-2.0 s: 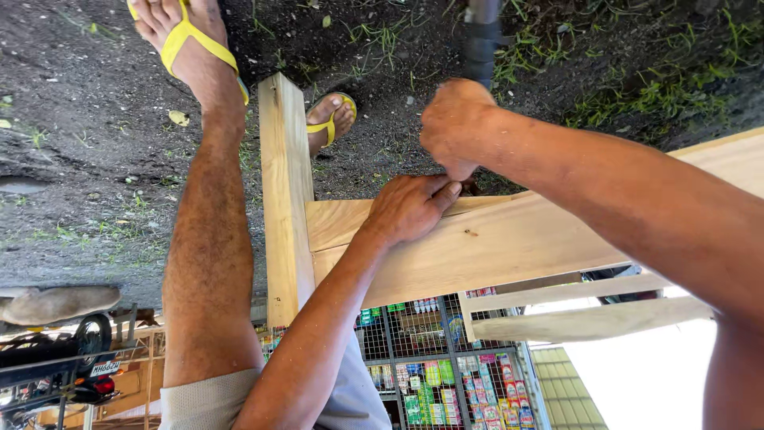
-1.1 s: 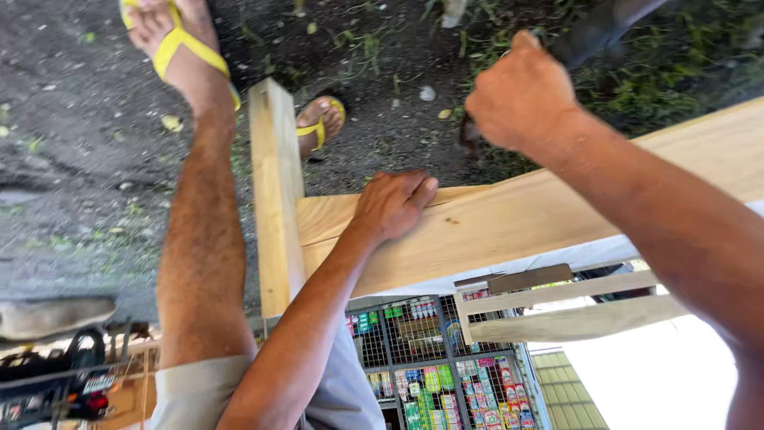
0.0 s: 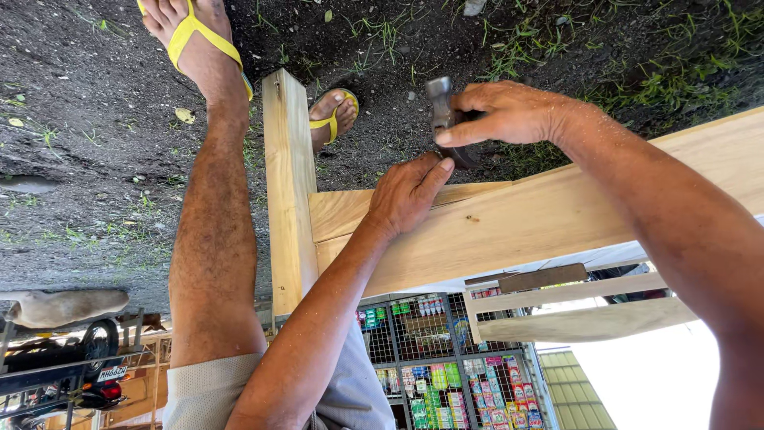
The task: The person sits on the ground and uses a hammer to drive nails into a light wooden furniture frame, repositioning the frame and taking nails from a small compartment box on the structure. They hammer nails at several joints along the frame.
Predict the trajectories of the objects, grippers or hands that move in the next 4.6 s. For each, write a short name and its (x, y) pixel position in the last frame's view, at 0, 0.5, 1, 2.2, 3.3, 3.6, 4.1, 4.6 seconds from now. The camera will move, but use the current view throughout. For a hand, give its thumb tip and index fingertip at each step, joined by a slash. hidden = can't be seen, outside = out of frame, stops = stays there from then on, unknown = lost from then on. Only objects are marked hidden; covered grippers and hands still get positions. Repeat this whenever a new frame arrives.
claw hammer with black grip: (454, 129) (457, 138) (456, 137) outside (525, 10) (500, 100) outside (496, 126)
left hand: (449, 161)/(441, 177) (443, 184)/(441, 185) (442, 189)/(439, 185) (466, 199)/(445, 195) (466, 197)/(445, 194) (467, 199)/(448, 190) stops
right hand: (450, 146)/(451, 121) (442, 149)/(467, 143) (445, 160)/(473, 151) outside (535, 52)/(541, 15) (539, 113)/(517, 107) (552, 44)/(561, 7) (535, 81)/(530, 64)

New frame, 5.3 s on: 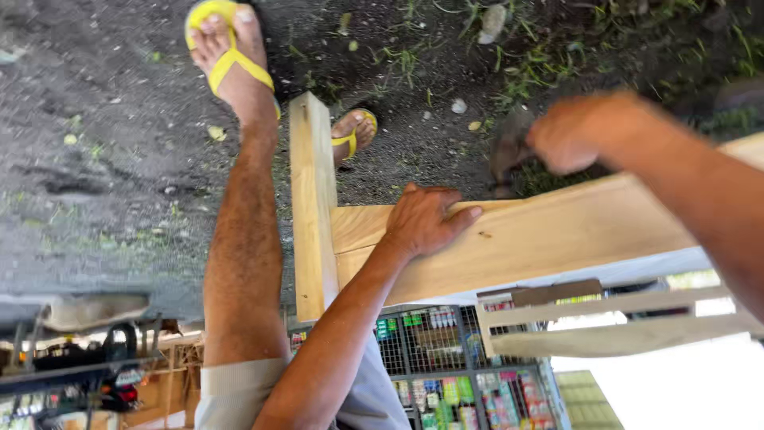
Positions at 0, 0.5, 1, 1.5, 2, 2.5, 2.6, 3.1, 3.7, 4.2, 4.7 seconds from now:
claw hammer with black grip: (517, 148) (536, 61) (503, 147) (445, 143) (382, 222) (383, 218) (379, 217) (438, 181) (433, 158) (409, 164) (410, 163)
left hand: (480, 213)/(456, 210) (480, 213)/(457, 204) (464, 201)/(452, 198) (342, 239)/(349, 190) (359, 237)/(359, 194) (361, 236)/(361, 195) (362, 236)/(360, 194) (340, 158)/(349, 143) (353, 166)/(357, 121) (363, 173)/(352, 175) (359, 181)/(346, 182)
right hand: (562, 117)/(548, 106) (561, 106)/(561, 72) (542, 147)/(516, 137) (451, 171)/(464, 150) (435, 257)/(399, 209) (429, 254)/(397, 204) (430, 253)/(399, 207) (434, 198)/(442, 149) (428, 179)/(435, 148) (410, 187)/(413, 171) (406, 184)/(414, 150)

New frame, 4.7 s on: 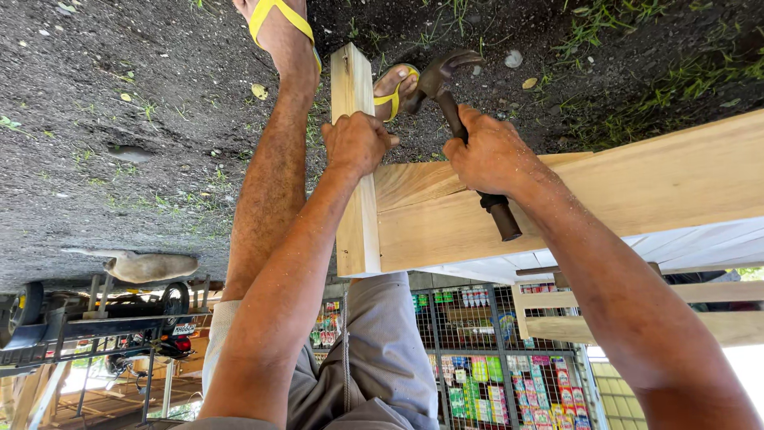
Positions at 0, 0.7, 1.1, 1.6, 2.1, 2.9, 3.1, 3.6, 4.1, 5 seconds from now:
claw hammer with black grip: (455, 121) (441, 119) (461, 95) (443, 114) (439, 118) (445, 120) (433, 131) stops
left hand: (399, 144)/(385, 145) (398, 157)/(377, 151) (397, 159)/(385, 159) (398, 159)/(385, 158) (400, 161)/(386, 161) (380, 153)/(386, 153) (385, 159)/(386, 160) (387, 160)/(384, 160) (379, 163)/(384, 162) (376, 163)/(381, 162)
right hand: (450, 143)/(460, 107) (443, 143)/(452, 144) (457, 118)/(465, 115) (443, 136)/(453, 140) (443, 144)/(450, 125) (443, 144)/(455, 136) (433, 161)/(446, 146) (440, 161)/(451, 140) (447, 163)/(455, 145) (443, 161)/(449, 132)

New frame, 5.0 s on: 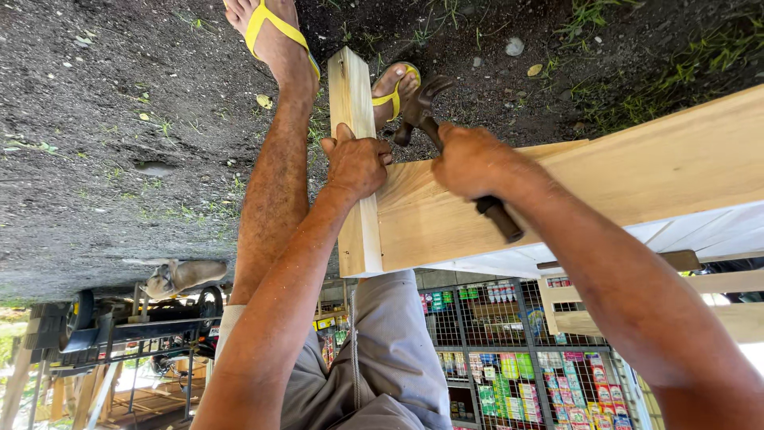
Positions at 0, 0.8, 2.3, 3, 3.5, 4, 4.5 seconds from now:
claw hammer with black grip: (433, 131) (425, 132) (478, 69) (427, 132) (434, 132) (459, 110) (482, 77)
left hand: (381, 164)/(386, 162) (380, 160)/(382, 160) (382, 164)/(385, 163) (394, 164)/(386, 169) (383, 178)/(388, 174) stops
right hand: (443, 157)/(450, 128) (434, 157)/(437, 110) (464, 87)/(490, 32) (437, 156)/(438, 118) (441, 158)/(443, 115) (468, 148)/(467, 97) (476, 125)/(489, 65)

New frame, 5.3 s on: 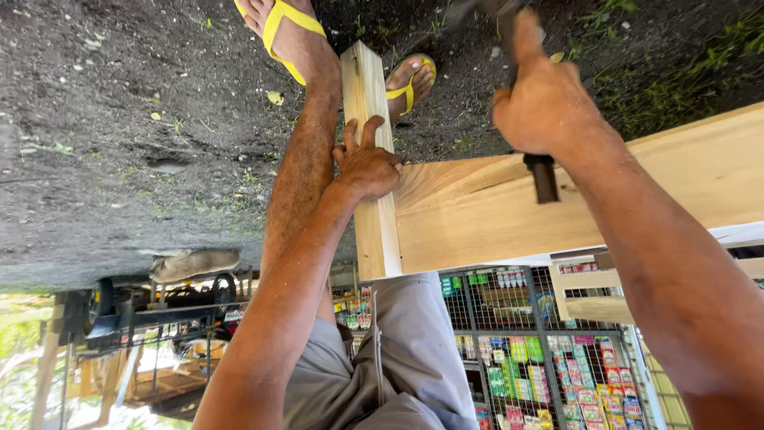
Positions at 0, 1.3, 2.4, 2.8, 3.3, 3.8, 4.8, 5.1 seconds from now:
claw hammer with black grip: (510, 54) (492, 66) (490, 78) (467, 107) (523, 61) (536, 59) (433, 140) (509, 80)
left hand: (397, 172)/(404, 168) (397, 174)/(400, 166) (402, 178)/(383, 112) (404, 178)/(383, 111) (404, 179)/(384, 110) (403, 179)/(383, 110) (404, 176)/(381, 105) (405, 173)/(380, 102)
right hand: (497, 107)/(510, 49) (476, 130)/(514, 51) (495, 126)/(506, 63) (472, 149)/(469, 87) (507, 105)/(541, 19) (506, 107)/(563, 32) (453, 174)/(468, 105) (482, 127)/(538, 68)

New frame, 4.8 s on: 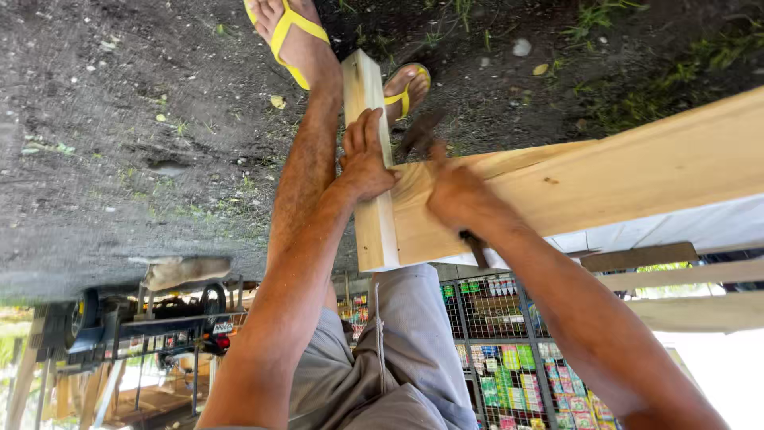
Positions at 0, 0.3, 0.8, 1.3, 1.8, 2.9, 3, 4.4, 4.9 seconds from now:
claw hammer with black grip: (427, 143) (498, 88) (500, 91) (566, 229) (522, 411) (268, 418) (269, 414) (455, 342) (507, 340)
left hand: (399, 179)/(378, 111) (400, 176)/(377, 108) (391, 171)/(391, 156) (474, 189)/(480, 163) (472, 308)/(482, 290) (255, 365)/(268, 351) (257, 366)/(270, 354) (470, 321)/(474, 312) (508, 312)/(509, 303)
right hand: (447, 175)/(460, 110) (474, 131)/(524, 77) (476, 121)/(504, 90) (534, 244)/(535, 243) (510, 422)/(490, 412) (256, 426)/(248, 418) (256, 422)/(249, 414) (453, 346)/(447, 340) (504, 344)/(497, 340)

